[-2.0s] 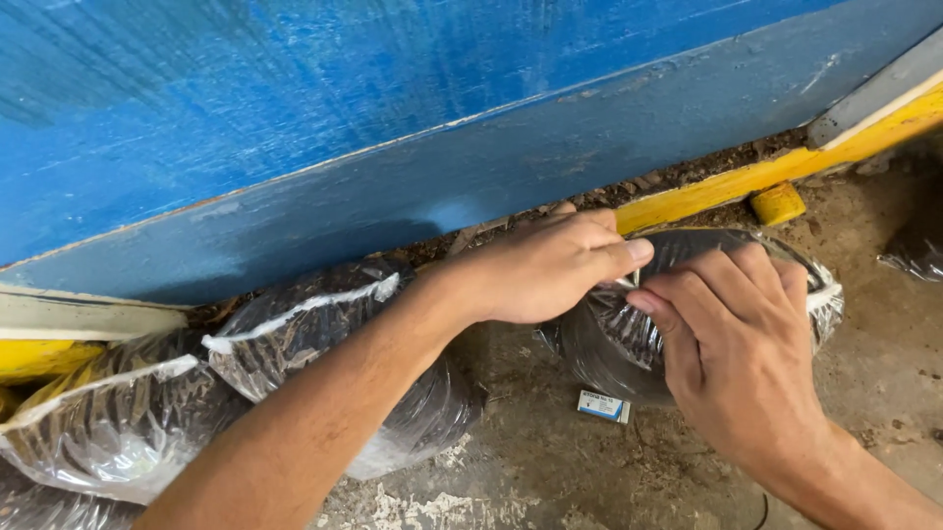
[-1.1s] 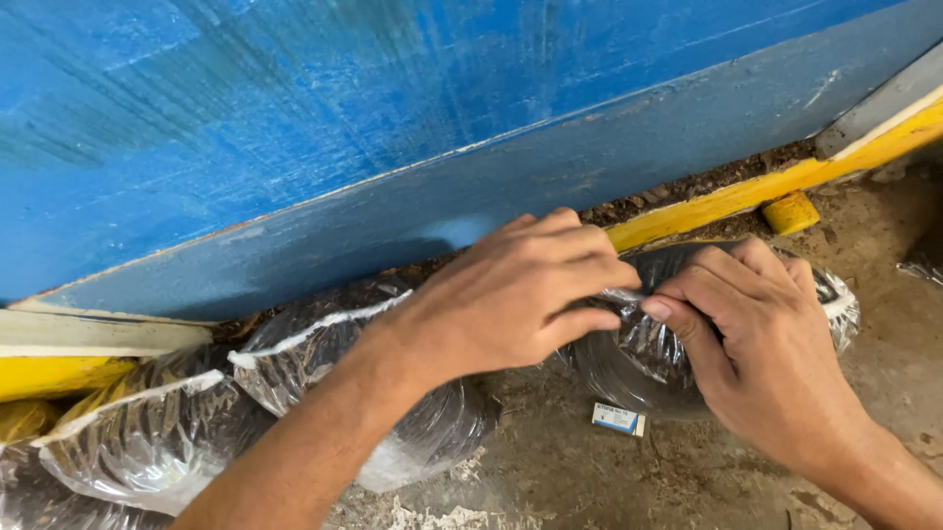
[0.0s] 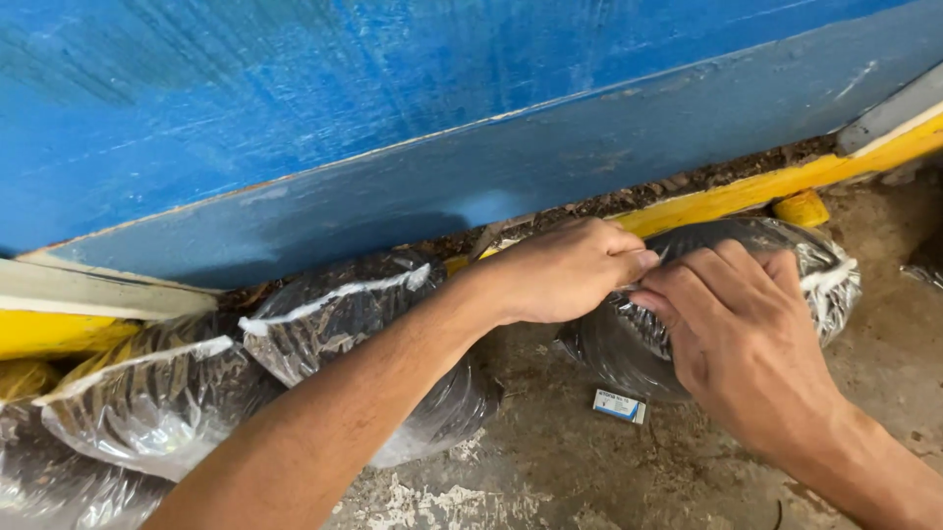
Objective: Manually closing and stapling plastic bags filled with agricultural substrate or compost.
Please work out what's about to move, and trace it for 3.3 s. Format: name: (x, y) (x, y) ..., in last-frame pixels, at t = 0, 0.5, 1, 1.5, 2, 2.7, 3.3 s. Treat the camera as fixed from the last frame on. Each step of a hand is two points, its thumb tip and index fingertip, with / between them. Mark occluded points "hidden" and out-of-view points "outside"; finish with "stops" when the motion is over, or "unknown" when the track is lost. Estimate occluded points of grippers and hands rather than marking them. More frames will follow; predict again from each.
clear plastic bag of compost: (710, 305) (713, 311) (705, 309) (720, 305) (721, 312) (728, 310) (735, 311)
left hand: (654, 256)/(616, 293) (632, 307)/(619, 300) (633, 282)/(619, 295) (641, 274)/(610, 297) (627, 308)/(618, 303) (627, 380)/(627, 317) (608, 351)/(628, 309)
right hand: (648, 309)/(654, 292) (639, 297)/(655, 296) (622, 329)/(651, 286) (639, 300)/(653, 297) (640, 307)/(653, 294) (647, 305)/(648, 291) (648, 325)/(659, 301)

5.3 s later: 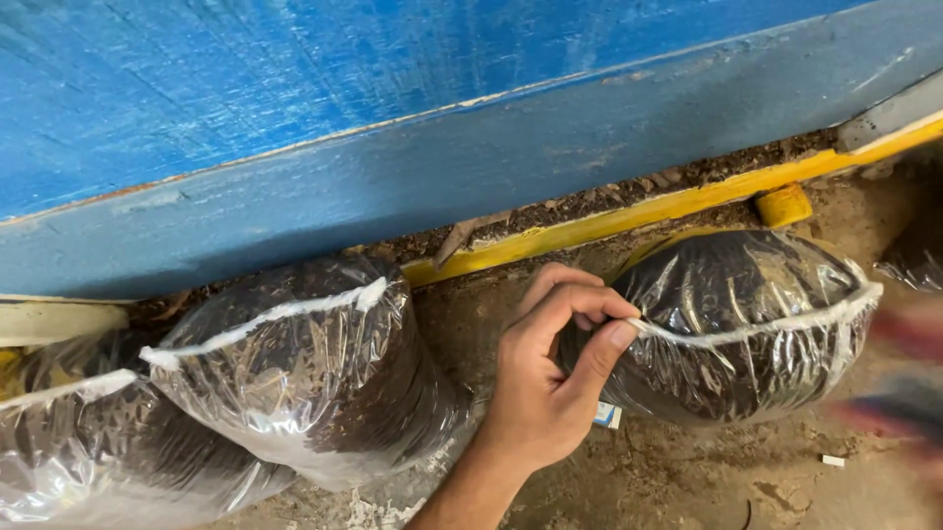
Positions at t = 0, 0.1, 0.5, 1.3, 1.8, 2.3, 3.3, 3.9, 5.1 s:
clear plastic bag of compost: (732, 324) (733, 319) (719, 311) (707, 310) (724, 310) (729, 316) (717, 322) (743, 327) (704, 325)
metal stapler with pink tips: hidden hidden (718, 390) (706, 371) (704, 359) (754, 371) (747, 384) (798, 407) hidden
left hand: (631, 326)/(630, 316) (634, 326)/(632, 316) (627, 335)/(625, 321) (605, 347)/(608, 325) (641, 377)/(642, 332) (649, 356)/(652, 323) (669, 406)/(659, 341) (675, 407)/(675, 332) (656, 463)/(609, 265)

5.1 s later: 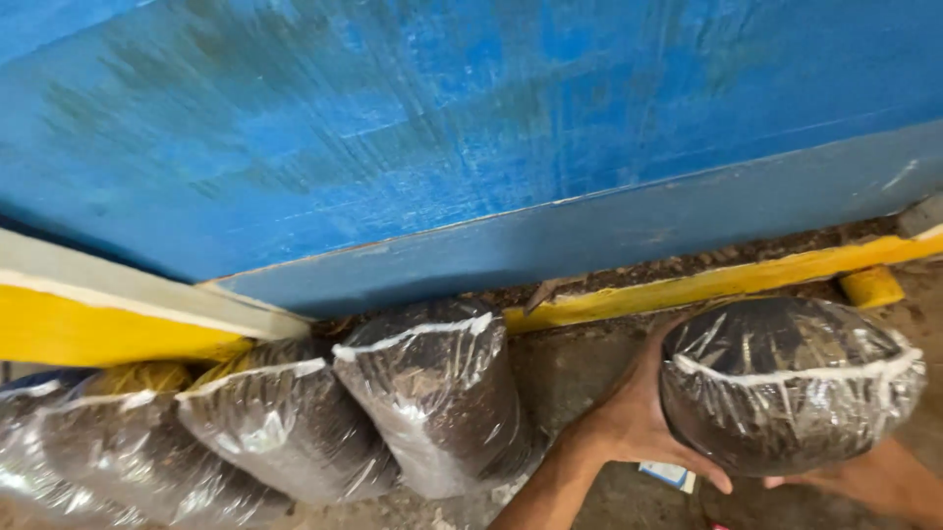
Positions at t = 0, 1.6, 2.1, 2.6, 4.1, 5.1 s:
clear plastic bag of compost: (785, 383) (581, 377) hidden hidden hidden hidden
left hand: (724, 494)/(680, 316) (705, 483)/(698, 447) unknown
right hand: (774, 482)/(761, 415) (826, 492)/(759, 392) outside unknown

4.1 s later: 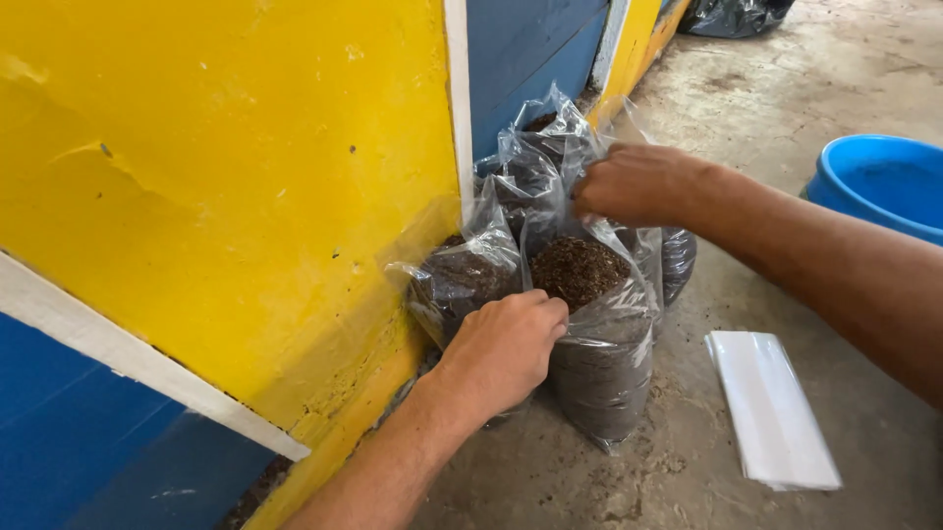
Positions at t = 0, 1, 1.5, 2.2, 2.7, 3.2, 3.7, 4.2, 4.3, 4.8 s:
clear plastic bag of compost: (597, 331) (588, 334) (584, 356) (581, 353) (588, 351) (549, 380) (530, 432) (513, 460) (512, 447) (550, 488)
left hand: (558, 328)/(554, 330) (545, 335)/(563, 334) (552, 347)/(562, 346) (557, 358)/(551, 354) (538, 361)/(547, 364) (445, 403)/(463, 400) outside/(392, 527) outside outside/(383, 524) outside
right hand: (601, 212)/(590, 216) (591, 210)/(608, 220) (634, 229)/(612, 224) (585, 234)/(610, 211) (599, 227)/(607, 230) (615, 304)/(640, 307) (634, 395)/(660, 402) (611, 448)/(643, 458) (625, 439)/(652, 451) outside/(582, 413)

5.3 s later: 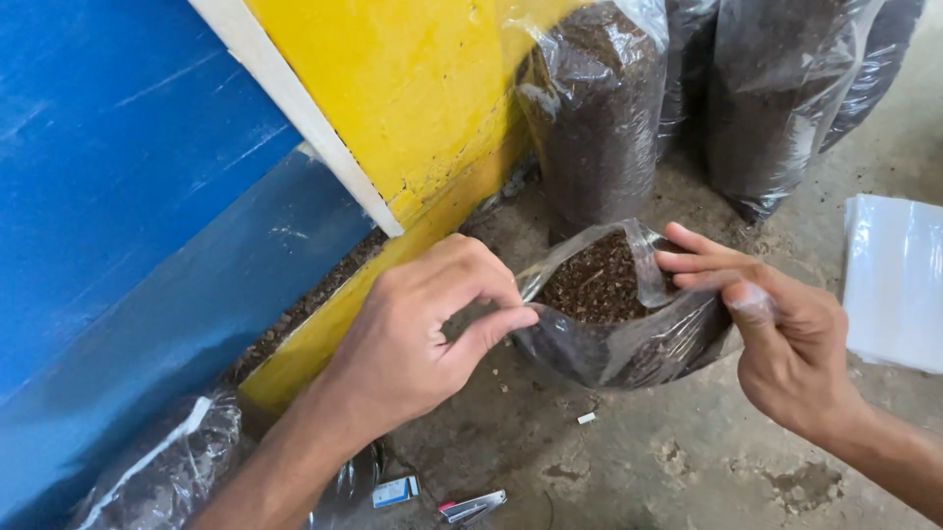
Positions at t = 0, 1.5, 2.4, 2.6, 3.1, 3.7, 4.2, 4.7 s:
clear plastic bag of compost: (619, 306) (635, 305) (651, 297) (644, 298) (655, 299) (633, 312) (626, 309) (625, 316)
left hand: (531, 326)/(505, 304) (583, 248)/(591, 240) (580, 243)/(598, 245) (572, 240)/(588, 251) (641, 225)/(626, 227) (623, 219)/(597, 233) (599, 220)/(586, 223) (612, 224)/(588, 246)
right hand: (726, 289)/(680, 283) (681, 273)/(651, 258) (714, 313)/(694, 189) (656, 300)/(643, 230) (671, 242)/(678, 243) (638, 233)/(655, 231) (630, 238)/(639, 232) (618, 234)/(645, 238)

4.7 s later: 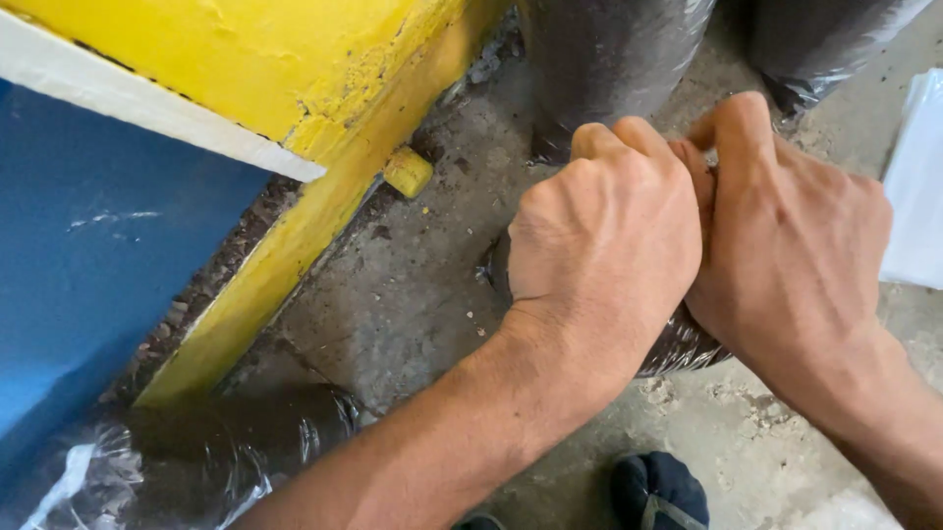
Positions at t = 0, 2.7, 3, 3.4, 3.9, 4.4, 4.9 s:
clear plastic bag of compost: (663, 302) hidden (662, 176) (772, 287) (730, 307) (726, 308) (759, 331)

